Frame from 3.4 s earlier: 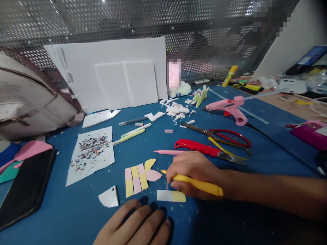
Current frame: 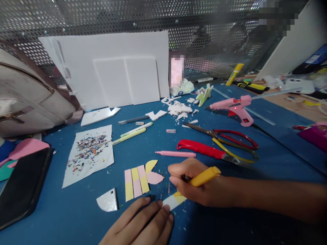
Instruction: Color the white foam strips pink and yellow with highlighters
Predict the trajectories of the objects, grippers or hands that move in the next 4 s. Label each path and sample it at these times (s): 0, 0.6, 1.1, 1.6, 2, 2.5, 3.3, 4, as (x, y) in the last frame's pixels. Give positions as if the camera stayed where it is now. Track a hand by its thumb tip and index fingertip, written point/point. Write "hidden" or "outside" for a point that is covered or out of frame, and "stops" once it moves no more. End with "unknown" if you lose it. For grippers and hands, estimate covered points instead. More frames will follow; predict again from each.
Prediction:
yellow highlighter: (200, 180) (207, 172) (186, 152) (182, 143) (182, 151) (179, 155) (187, 162) (187, 162)
pink highlighter: (176, 154) (176, 154) (176, 154) (176, 154) (174, 158) (174, 161) (177, 156) (200, 168)
white and yellow foam strip: (174, 201) (176, 199) (180, 206) (183, 215) (183, 212) (184, 213) (184, 213) (180, 207)
left hand: (159, 240)/(174, 219) (160, 236)/(174, 217) (162, 236)/(174, 221) (162, 243)/(175, 224) outside/(179, 221) outside/(175, 228) outside/(174, 228) (164, 240)/(176, 225)
right hand: (171, 181)/(192, 185) (176, 171)/(197, 182) (177, 156)/(189, 166) (174, 146)/(167, 136) (172, 150)/(164, 139) (173, 157)/(165, 146) (171, 163)/(169, 153) (188, 152)/(174, 154)

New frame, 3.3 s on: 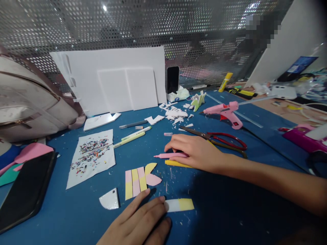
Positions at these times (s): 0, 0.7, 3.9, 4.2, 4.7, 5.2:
pink highlighter: (174, 156) (190, 162) (195, 177) (195, 177) (196, 177) (195, 168)
right hand: (168, 163)/(167, 154) (182, 151)/(170, 153) (170, 179)/(187, 186) (169, 178)/(187, 186) (169, 179)/(187, 186) (173, 166)/(184, 181)

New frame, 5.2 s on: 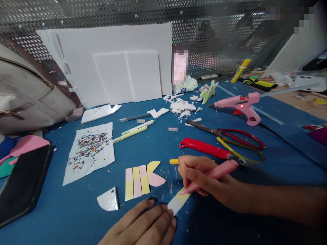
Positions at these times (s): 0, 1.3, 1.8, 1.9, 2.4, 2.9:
pink highlighter: (212, 176) (215, 207) (218, 207) (214, 205) (221, 211) (217, 205)
right hand: (181, 170)/(193, 186) (180, 199)/(189, 201) (182, 200)/(197, 202) (179, 199)/(193, 201) (184, 202)/(200, 209) (180, 196)/(192, 201)

